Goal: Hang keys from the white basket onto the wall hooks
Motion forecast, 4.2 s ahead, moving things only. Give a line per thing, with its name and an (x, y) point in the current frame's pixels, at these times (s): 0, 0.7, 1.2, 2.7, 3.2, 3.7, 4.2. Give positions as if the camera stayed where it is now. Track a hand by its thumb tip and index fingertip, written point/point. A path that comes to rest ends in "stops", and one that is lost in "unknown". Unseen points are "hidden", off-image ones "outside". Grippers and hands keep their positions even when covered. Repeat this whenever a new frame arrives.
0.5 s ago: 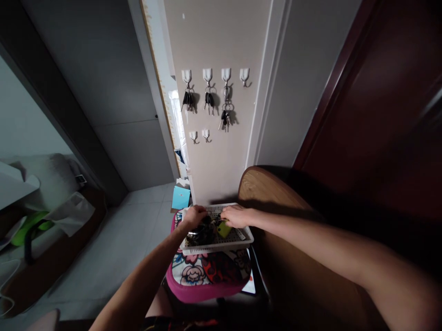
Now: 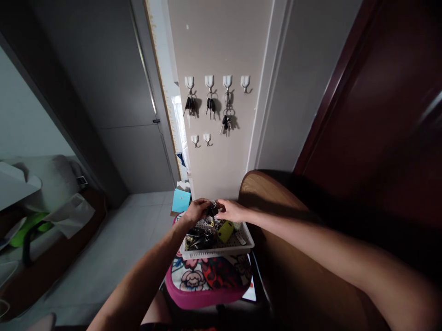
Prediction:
keys with dark blue fob and metal clip: (213, 210) (217, 208) (220, 200) (246, 114) (242, 116) stops
left hand: (212, 202)/(211, 205) (215, 205)/(217, 207) (224, 201)/(226, 202) (228, 154)/(229, 147) (197, 217)/(200, 210) (199, 237)/(206, 228) (197, 233)/(204, 226)
right hand: (217, 217)/(214, 209) (219, 204)/(218, 202) (219, 194)/(218, 190) (244, 103)/(246, 100) (227, 198)/(224, 196) (225, 237)/(219, 232) (219, 239)/(216, 234)

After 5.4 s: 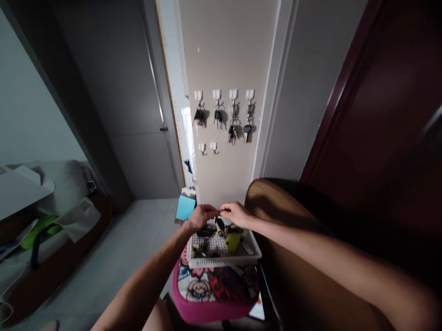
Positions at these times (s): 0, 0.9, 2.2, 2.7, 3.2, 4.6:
short key bunch with round dark fob: (219, 222) (205, 161) stops
black car key with brown strap: hidden hidden hidden hidden (218, 232) (226, 204)
left hand: (218, 214)/(218, 216) (200, 181)/(202, 177) (212, 238)/(216, 232) (201, 242)/(209, 238) (210, 239)/(216, 231) (226, 200)/(228, 201)
right hand: (221, 214)/(218, 216) (205, 154)/(204, 155) (233, 225)/(229, 224) (230, 220)/(228, 219) (231, 229)/(226, 229) (223, 186)/(225, 186)

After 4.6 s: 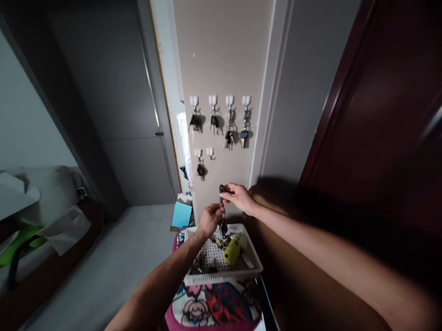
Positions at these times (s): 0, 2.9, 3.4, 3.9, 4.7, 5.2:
bunch of black-headed keys on a small ring: (195, 120) (195, 120) (194, 121) (193, 102) (195, 99) (196, 97)
small bunch of black-headed keys: (214, 121) (214, 121) (215, 121) (212, 104) (214, 94) (210, 112)
black car key with brown strap: (223, 213) (212, 181) stops
right hand: (220, 194)/(222, 193) (235, 248)/(233, 246) (215, 130)/(218, 127) (218, 104)/(217, 110) (217, 87)/(215, 97) (212, 104)/(214, 112)

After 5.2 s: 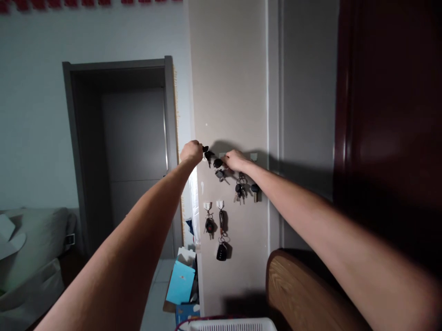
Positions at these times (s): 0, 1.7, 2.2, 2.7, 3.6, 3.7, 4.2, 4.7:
keys on a large ring with metal clip: (240, 187) (261, 186) (260, 193) (264, 167) hidden hidden hidden hidden
keys with dark blue fob and metal clip: (255, 188) (255, 188) (250, 187) (253, 161) hidden hidden hidden hidden
short key bunch with round dark fob: (210, 224) (210, 224) (210, 224) (210, 224) (209, 224) (210, 222) (208, 204) hidden
black car key with brown strap: (222, 240) (222, 240) (222, 240) (222, 240) (222, 240) (222, 240) (227, 223) hidden
right hand: (222, 160)/(223, 166) (256, 177)/(255, 174) (253, 184)/(251, 182) (258, 156)/(255, 154) (229, 268)/(227, 271) (223, 239)/(224, 240) (221, 206)/(219, 207) outside

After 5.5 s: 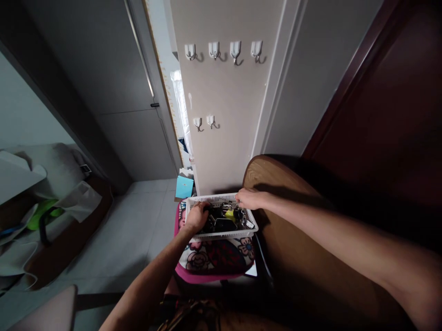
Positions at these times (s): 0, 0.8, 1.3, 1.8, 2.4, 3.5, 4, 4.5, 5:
keys on a large ring with metal clip: hidden hidden (214, 195) (216, 199) (214, 196) (221, 195) (226, 184) (214, 161) (199, 107)
left hand: (206, 212)/(210, 206) (204, 211)/(209, 207) (210, 199)/(211, 196) (209, 193)/(208, 191) (216, 202)/(217, 194) (221, 183)/(225, 188) (228, 181)/(230, 183) (220, 152)/(227, 154) (201, 117)/(200, 107)
right hand: (241, 205)/(239, 206) (235, 210)/(231, 208) (224, 206)/(217, 200) (220, 203)/(221, 204) (219, 196)/(218, 197) (221, 180)/(217, 174) (224, 169)/(224, 175) (207, 146)/(208, 154) (191, 83)/(193, 91)

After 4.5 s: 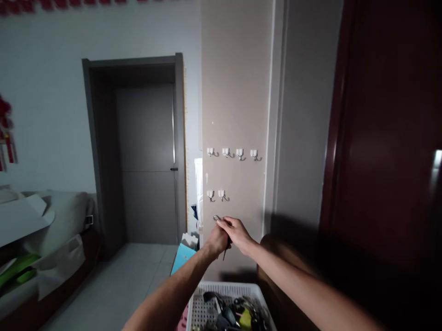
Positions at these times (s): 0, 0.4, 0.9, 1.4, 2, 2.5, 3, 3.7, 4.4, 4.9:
keys on a large ring with metal clip: (225, 237) (215, 186) (214, 173) (211, 177) stops
keys with dark blue fob and metal clip: hidden hidden hidden hidden hidden hidden (234, 288) (230, 268) (234, 276) (229, 192)
left hand: (230, 228)/(237, 230) (215, 194)/(215, 185) (213, 184)/(213, 174) (210, 195)/(212, 185) (221, 314)/(228, 301) (218, 315)/(226, 309) (238, 309)/(236, 293) (230, 279)/(228, 279) (227, 251)/(230, 257) (222, 191)/(224, 185)
right hand: (219, 221)/(219, 229) (210, 170)/(210, 174) (210, 159)/(211, 160) unknown

